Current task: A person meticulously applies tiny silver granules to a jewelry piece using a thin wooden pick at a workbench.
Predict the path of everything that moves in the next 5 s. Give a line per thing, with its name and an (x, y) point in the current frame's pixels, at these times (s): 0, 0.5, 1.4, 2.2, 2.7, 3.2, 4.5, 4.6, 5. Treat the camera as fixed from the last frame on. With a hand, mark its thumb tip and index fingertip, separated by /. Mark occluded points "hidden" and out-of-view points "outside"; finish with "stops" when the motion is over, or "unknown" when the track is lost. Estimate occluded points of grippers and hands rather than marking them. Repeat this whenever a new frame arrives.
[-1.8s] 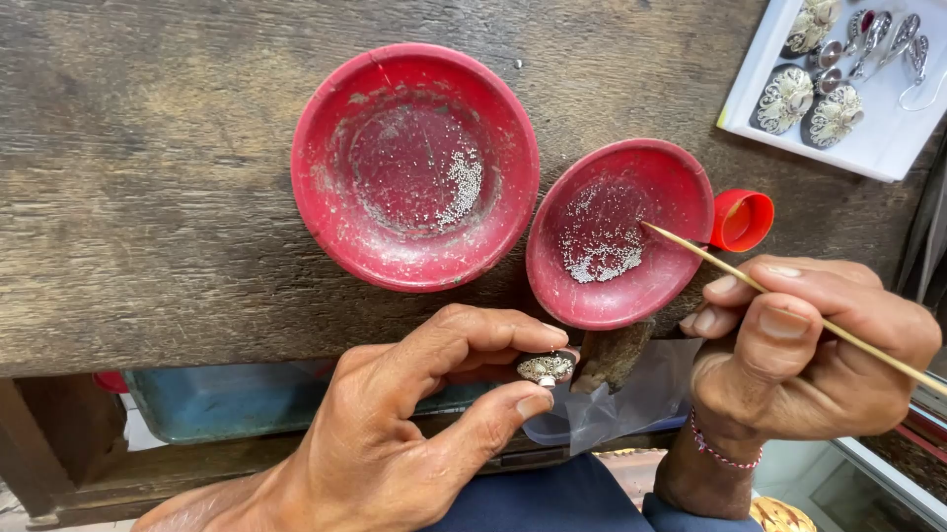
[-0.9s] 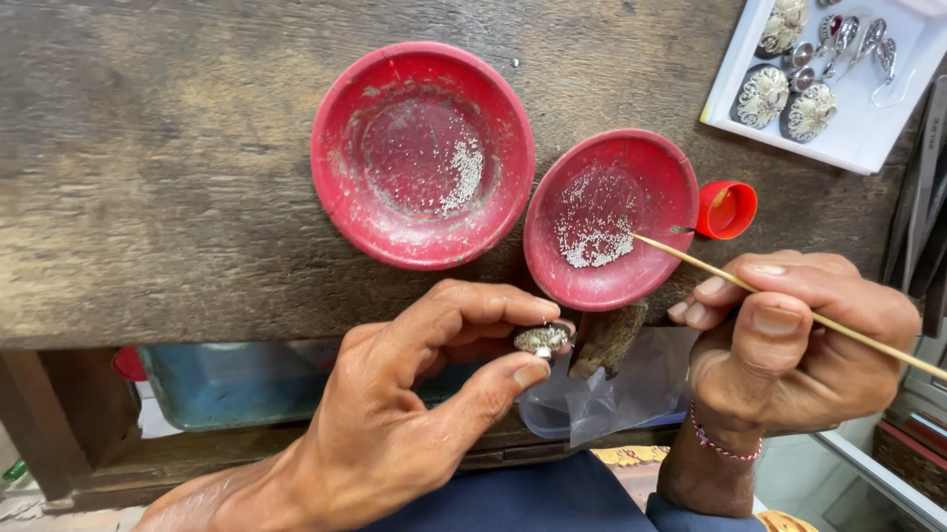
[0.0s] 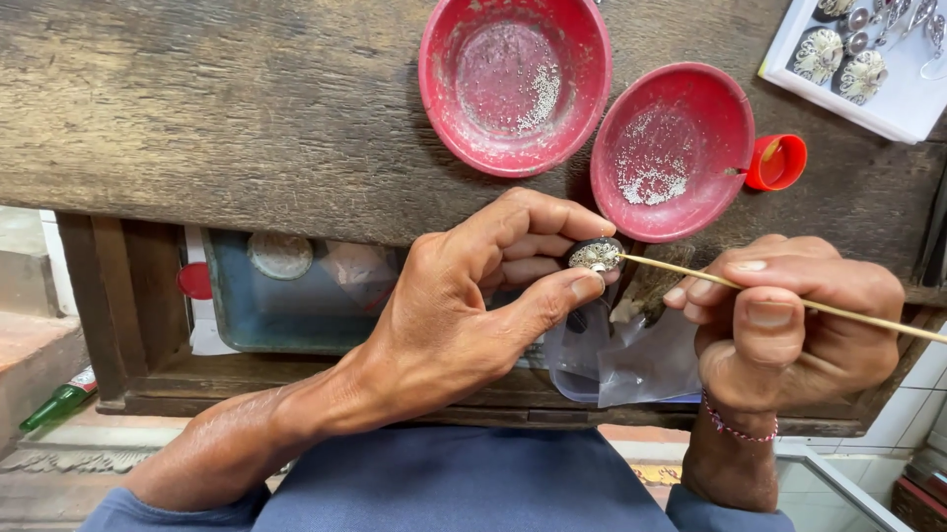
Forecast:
thin wooden pick: (787, 299) (782, 296) (779, 298) (777, 296) (774, 296) stops
right hand: (769, 278)/(754, 270) (758, 277)/(745, 264) (760, 279)/(739, 267) (758, 280)/(733, 265) stops

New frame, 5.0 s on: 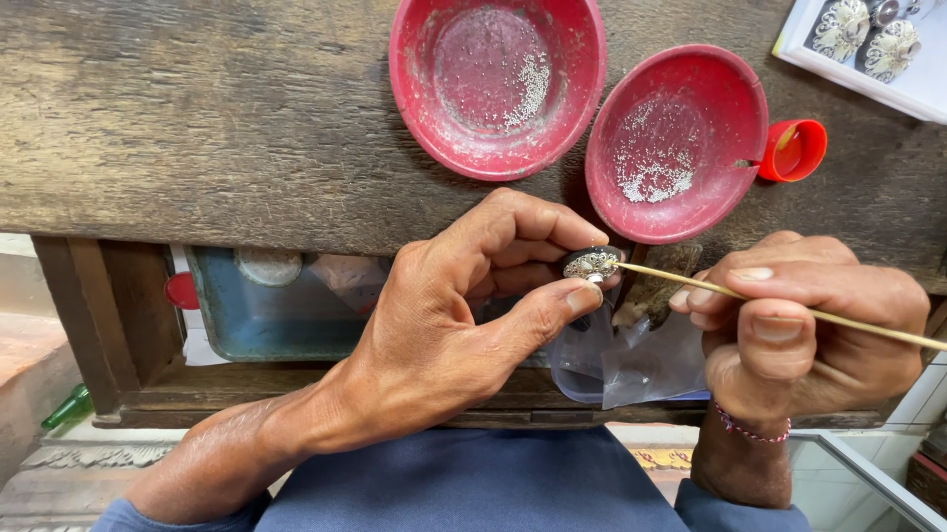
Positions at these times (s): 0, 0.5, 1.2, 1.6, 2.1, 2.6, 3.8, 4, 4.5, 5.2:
thin wooden pick: (783, 306) (781, 307) (786, 307) (837, 288) (861, 244) (852, 239) (858, 227) (857, 228) (855, 228) (872, 236)
left hand: (588, 296)/(593, 245) (589, 295)/(593, 243) (591, 295)/(595, 244) (595, 295)/(595, 246) (592, 291)/(594, 240) (597, 285)/(601, 234) (596, 279)/(609, 229) (595, 281)/(608, 231) (599, 278)/(609, 232) (595, 288)/(602, 240)
right hand: (777, 289)/(742, 271) (770, 291)/(733, 272) (782, 293)/(754, 273) (832, 274)/(801, 255) (843, 216)/(818, 208) (844, 211)/(827, 215) (856, 200)/(829, 203) (853, 202)/(833, 203) (848, 202)/(819, 205) (869, 212)/(846, 207)

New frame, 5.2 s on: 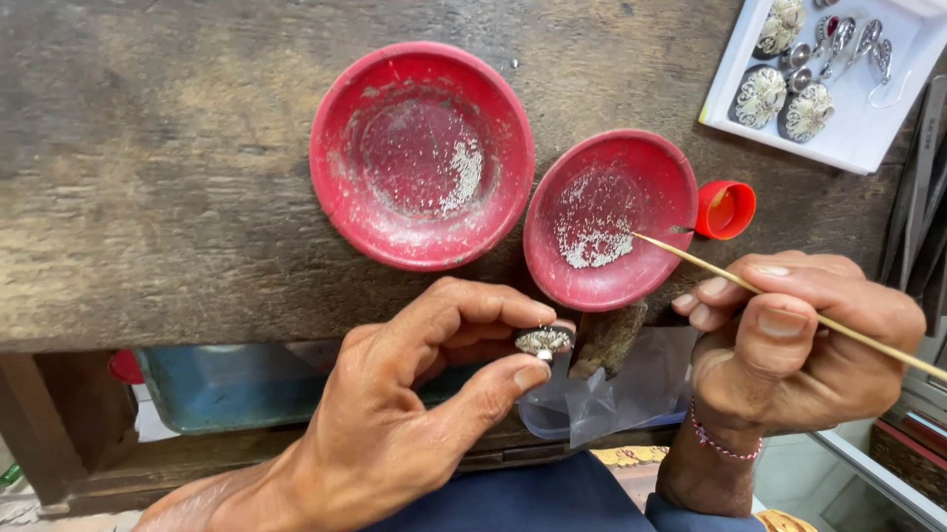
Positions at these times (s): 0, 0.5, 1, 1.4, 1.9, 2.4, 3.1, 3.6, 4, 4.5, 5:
small ornate silver jewelry piece: (543, 340) (535, 353) stops
thin wooden pick: (792, 306) (726, 355) (722, 367) (722, 362) (721, 362) (722, 360) (736, 364) stops
left hand: (535, 371)/(540, 320) (535, 386)/(532, 336) (533, 391)/(533, 337) (532, 387)/(533, 339) (531, 389)/(534, 337) (530, 387)/(533, 336) (538, 386)/(535, 331) (533, 385)/(537, 331) (535, 386)/(537, 332) (535, 387)/(532, 344) (535, 387)/(532, 344)
right hand: (784, 291)/(771, 269) (766, 371)/(737, 330) (730, 366)/(708, 332) (726, 358)/(706, 328) (725, 363)/(704, 327) (729, 360)/(708, 324) (726, 362)/(708, 329) (720, 362)/(701, 326) (732, 365)/(710, 328) (725, 368)/(704, 332) (722, 364)/(702, 330)

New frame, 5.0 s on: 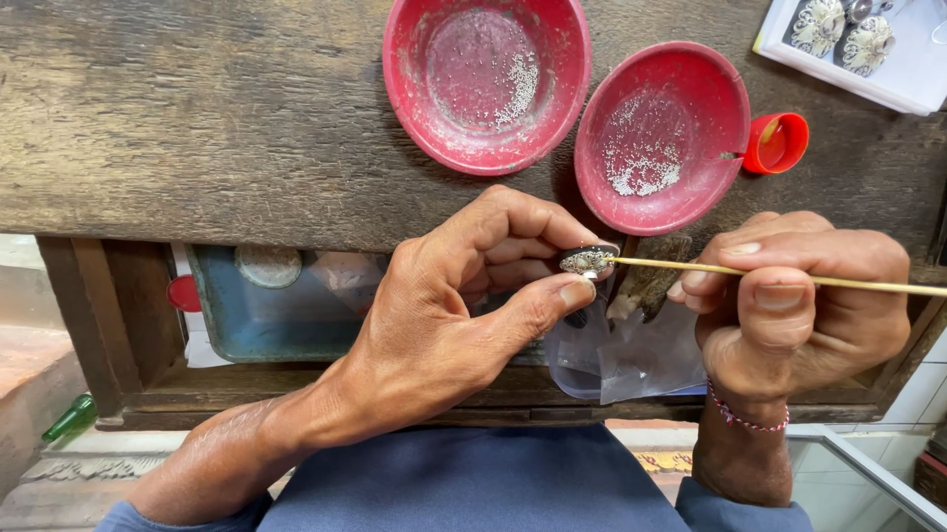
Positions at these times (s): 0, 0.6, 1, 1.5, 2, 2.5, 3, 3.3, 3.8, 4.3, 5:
thin wooden pick: (781, 276) (783, 280) (781, 284) (778, 282) (773, 273) (791, 264) (824, 261) (816, 252) (804, 252) (816, 267) (805, 315)
left hand: (583, 290)/(582, 248) (579, 286)/(582, 241) (578, 287)/(581, 243) (580, 286)/(580, 245) (580, 283)/(560, 241) (579, 280)/(571, 234) (580, 290)/(575, 244) (583, 287)/(581, 238) (588, 294)/(584, 237) (578, 288)/(570, 239) (587, 288)/(581, 232)
right hand: (776, 267)/(753, 252) (787, 271)/(763, 255) (787, 274)/(765, 257) (776, 269)/(760, 259) (793, 262)/(747, 257) (803, 256)/(774, 238) (821, 259)/(816, 239) (817, 247)/(796, 227) (818, 252)/(793, 229) (809, 261)/(796, 239) (801, 303)/(785, 282)

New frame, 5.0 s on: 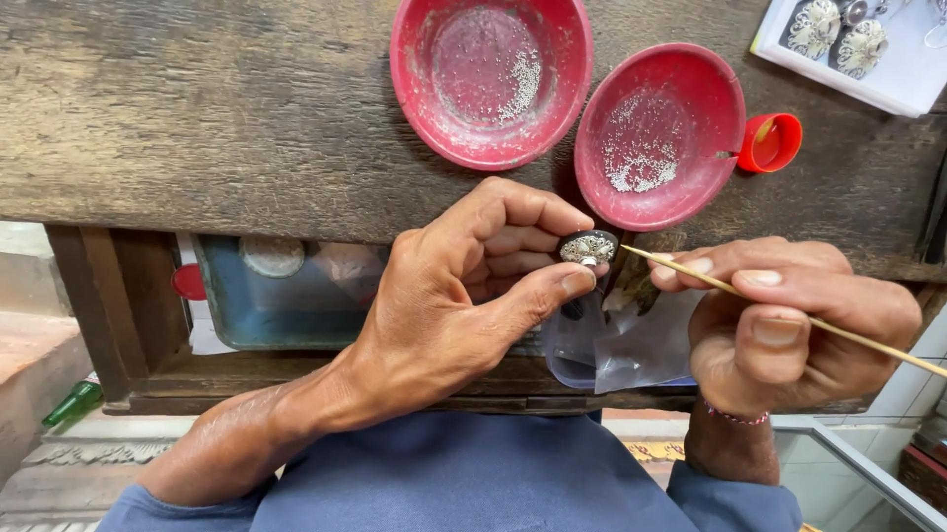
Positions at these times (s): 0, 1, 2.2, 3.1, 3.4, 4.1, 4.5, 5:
thin wooden pick: (787, 310) (780, 324) (781, 325) (775, 325) stops
right hand: (784, 299)/(770, 279) (750, 304)/(731, 284) (752, 302)/(736, 284) (747, 302)/(726, 286) (746, 307)/(716, 285) (738, 299)/(717, 284) (737, 299)/(720, 285) (738, 297)/(707, 286)

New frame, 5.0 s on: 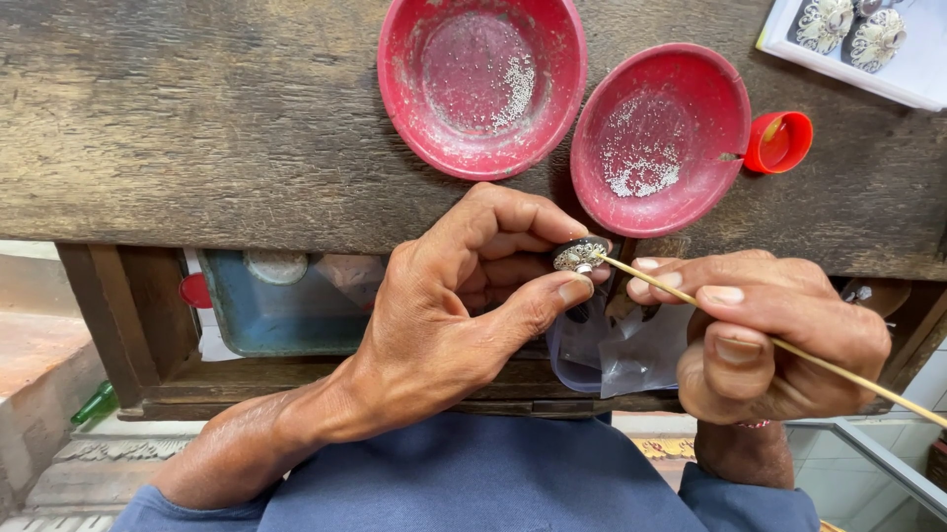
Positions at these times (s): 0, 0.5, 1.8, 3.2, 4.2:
thin wooden pick: (777, 341) (778, 339) (779, 315) (916, 317) outside
right hand: (741, 310)/(711, 296) (742, 304)/(718, 295) (758, 309)/(736, 275) (867, 283)/(843, 260) (923, 184)/(885, 184)

